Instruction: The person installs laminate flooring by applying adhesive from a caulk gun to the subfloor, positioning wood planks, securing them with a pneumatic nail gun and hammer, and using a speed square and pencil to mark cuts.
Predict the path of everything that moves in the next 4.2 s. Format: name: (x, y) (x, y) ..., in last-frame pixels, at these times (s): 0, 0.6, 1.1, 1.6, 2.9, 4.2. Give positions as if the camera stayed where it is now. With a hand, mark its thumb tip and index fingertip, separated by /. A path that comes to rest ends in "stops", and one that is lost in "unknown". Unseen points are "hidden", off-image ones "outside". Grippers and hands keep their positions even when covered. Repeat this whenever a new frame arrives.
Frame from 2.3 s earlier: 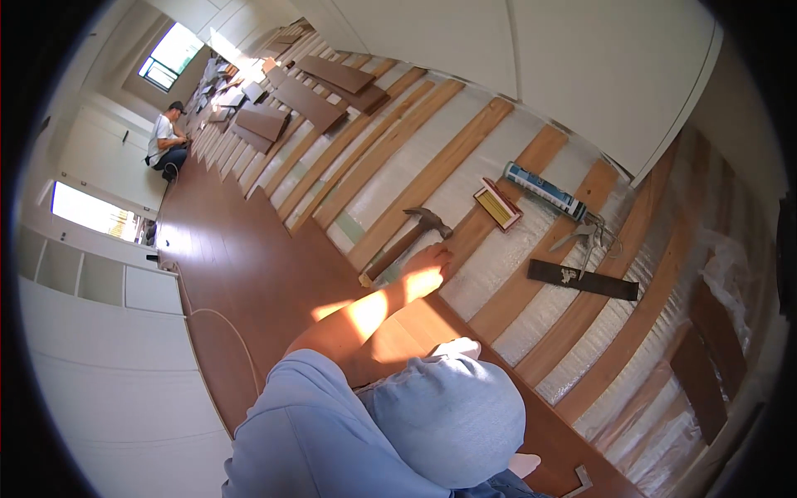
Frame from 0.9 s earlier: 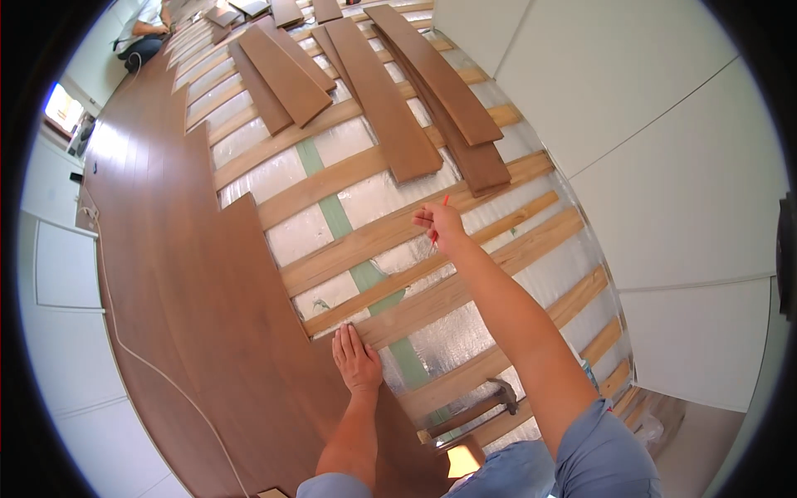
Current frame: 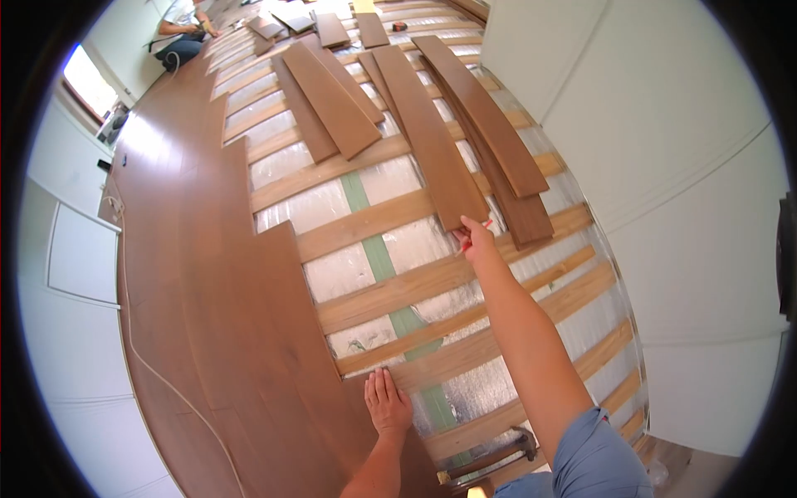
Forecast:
red pencil: (477, 234) (504, 172) (564, 281) hidden (491, 255) outside
long brown floor plank: (430, 137) (437, 106) (472, 175) (465, 320) (429, 278) (429, 278)
long brown floor plank: (377, 82) (377, 82) (377, 82) (377, 82) (377, 82) outside
left hand: (398, 392)/(384, 372) (394, 395)/(379, 375) (392, 394)/(378, 374) (390, 391)/(375, 371) (394, 392)/(379, 372) (393, 375)/(374, 361)
right hand: (462, 214)/(463, 215) (491, 143)/(497, 145) (553, 268)/(557, 261) (580, 424)/(574, 404) (477, 240)/(472, 242) outside/(599, 489)

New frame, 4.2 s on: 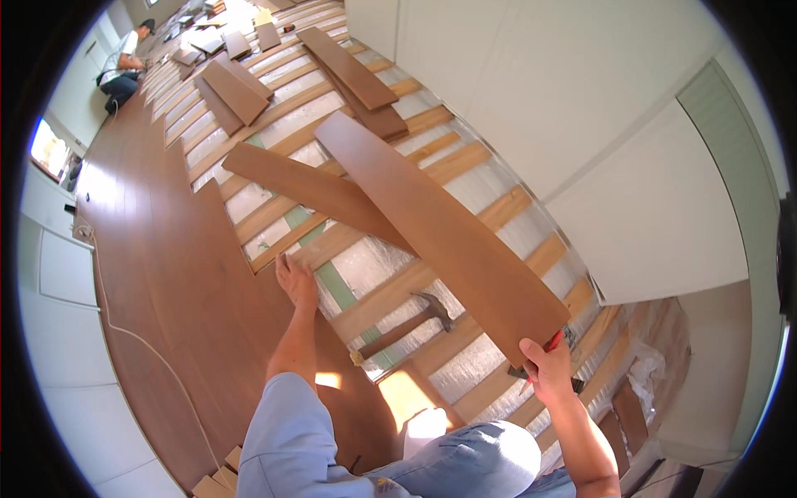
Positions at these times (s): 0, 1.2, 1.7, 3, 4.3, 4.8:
red pencil: (548, 351) (546, 482) outside outside outside outside
long brown floor plank: (442, 237) (641, 332) (582, 473) (558, 488) stops
left hand: (307, 264)/(289, 253) (678, 345)/(673, 330) (584, 454)/(583, 449) (538, 487)/(570, 473) (530, 488)/(565, 477) (528, 490)/(563, 476)
right hand: (526, 339)/(530, 329) (544, 481)/(539, 479) outside outside outside outside

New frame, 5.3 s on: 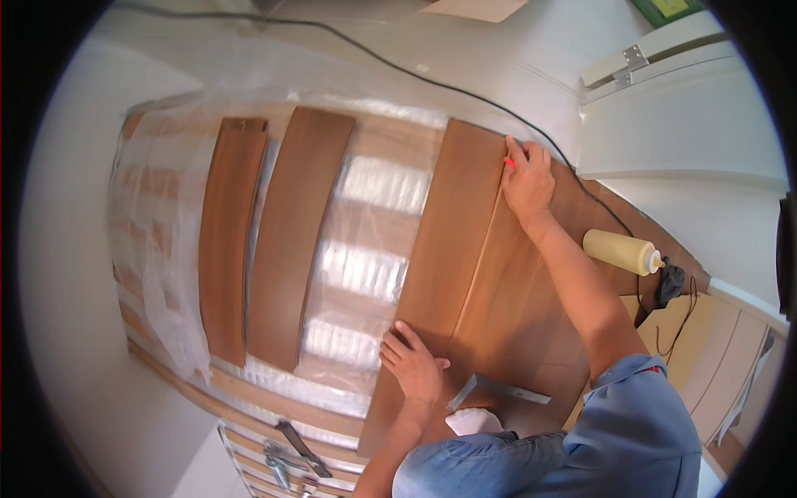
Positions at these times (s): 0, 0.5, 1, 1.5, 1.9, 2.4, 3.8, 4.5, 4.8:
red pencil: (509, 163) (503, 305) (524, 352) (372, 429) (389, 432) (406, 443) (403, 468) (376, 460) (348, 443)
long brown floor plank: (445, 261) (428, 294) (437, 273) stops
metal try square: (492, 386) (492, 386) (493, 365) (357, 456) (366, 461) (370, 460) (370, 462) (336, 480) (326, 486)
left hand: (445, 361)/(396, 324) (423, 369)/(391, 352) (338, 471)/(330, 462) (342, 442)/(330, 430) (355, 440)/(346, 435) (356, 440)/(348, 432) (366, 447)/(347, 433) (326, 466)/(313, 453) (318, 461)/(306, 443)
right hand: (510, 163)/(506, 139) (485, 305)/(488, 291) (514, 361)/(514, 347) (372, 439)/(373, 432) (385, 439)/(381, 431) (388, 443)/(389, 440) (403, 468)/(393, 467) (382, 470)/(375, 456) (371, 462)/(352, 441)

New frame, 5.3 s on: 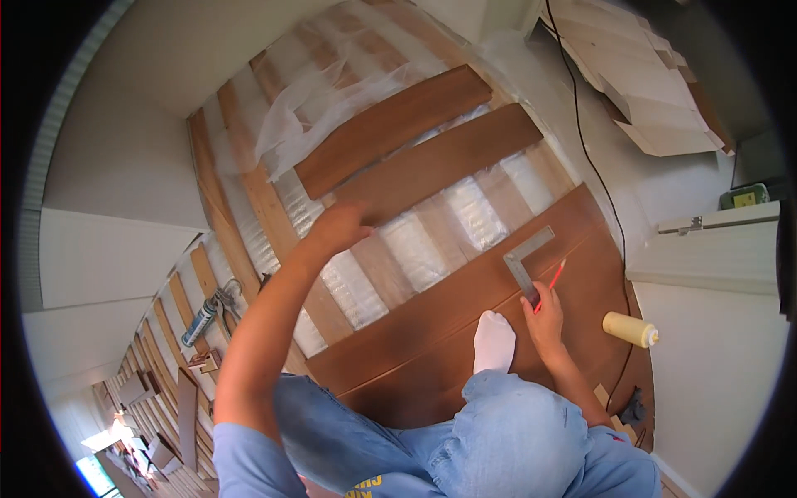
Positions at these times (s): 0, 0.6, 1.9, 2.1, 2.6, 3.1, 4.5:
red pencil: (550, 284) (562, 298) (568, 302) (569, 300) (569, 299) (553, 228) (577, 277)
metal try square: (521, 274) (534, 293) (536, 297) (535, 299) (537, 298) (539, 288) (539, 288)
short brown floor plank: (390, 124) (390, 124) (390, 124) (396, 120) (437, 135) (448, 254) (525, 242)
short brown floor plank: (436, 164) (452, 157) (482, 188) (482, 188) (482, 188) (482, 188) (441, 156)
short brown floor plank: hidden hidden (448, 153) (448, 153) (448, 153) (448, 153) (401, 121)
left hand: (368, 234)/(365, 205) (431, 202)/(430, 145) (412, 169)/(400, 147) (383, 156)/(370, 115) (414, 191)/(403, 134) (469, 288)/(510, 245) (444, 177)/(433, 138)
right hand: (523, 301)/(533, 284) (538, 316)/(548, 299) (538, 320)/(548, 302) (541, 320)/(552, 303) (544, 317)/(555, 301) (532, 258)/(541, 234) (561, 281)/(566, 294)

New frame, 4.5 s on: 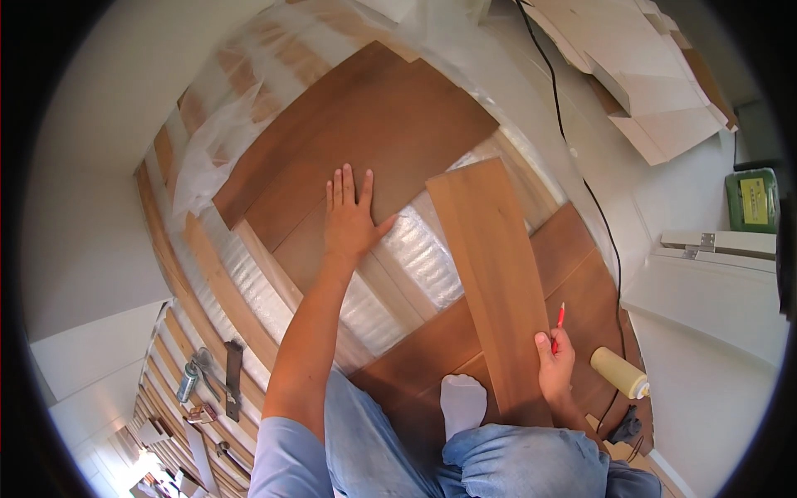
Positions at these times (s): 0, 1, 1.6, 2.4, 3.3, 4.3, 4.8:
red pencil: (558, 326) (527, 292) (564, 245) (598, 200) (586, 192) (595, 198) (555, 341)
short brown floor plank: (496, 286) (460, 239) (431, 243) (466, 249) (470, 243) (457, 254) (440, 276)
short brown floor plank: (389, 184) (310, 132) stops
short brown floor plank: (336, 147) (275, 107) stops
left hand: (392, 215)/(369, 170) (425, 295)/(430, 282) (386, 237)/(382, 230) (423, 245)/(421, 233) (421, 252)/(420, 237) (439, 284)/(432, 251) (370, 307)/(369, 296)
right hand: (538, 334)/(545, 344) (507, 302)/(505, 302) (538, 257)/(553, 238) (571, 218)/(577, 203) (570, 216)/(570, 203) (572, 216)/(574, 202) (526, 370)/(536, 350)

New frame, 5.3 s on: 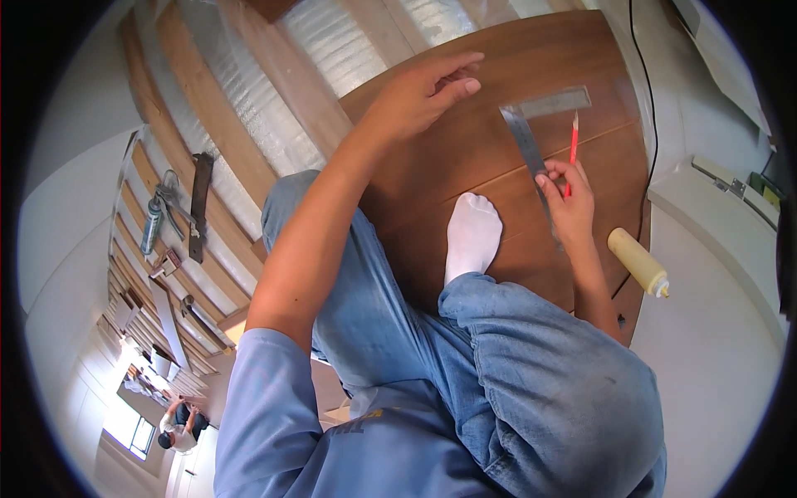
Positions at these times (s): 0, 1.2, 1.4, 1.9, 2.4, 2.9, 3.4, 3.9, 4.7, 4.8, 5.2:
red pencil: (573, 152) (547, 194) (536, 193) (530, 181) (522, 173) (440, 104) (448, 123) (469, 134) (559, 194) (562, 208) (562, 208)
metal try square: (524, 139) (413, 114) (414, 112) (412, 111) (415, 115) (412, 108) (413, 110) (411, 108) (281, 59) (290, 55) (305, 50)
short brown floor plank: (479, 68) (479, 68) (479, 68) (479, 68) (479, 68) (479, 68) (479, 68) (479, 68) (479, 68) (479, 68) (514, 57)
left hand: (475, 85)/(474, 63) (412, 70)/(403, 40) (415, 74)/(405, 38) (415, 98)/(406, 39) (415, 99)/(408, 39) (410, 106)/(407, 41) (411, 107)/(406, 43) (408, 94)/(404, 41) (247, 82)/(247, 81) (251, 85)/(251, 85) (401, 99)/(386, 67)
right hand: (540, 179)/(545, 168) (526, 213)/(523, 198) (516, 216)/(513, 201) (501, 208)/(507, 179) (506, 191)/(503, 176) (440, 115)/(439, 91) (447, 126)/(446, 116) (472, 140)/(469, 126) (572, 186)/(586, 168) (593, 147)/(606, 132) (624, 73)/(631, 59)

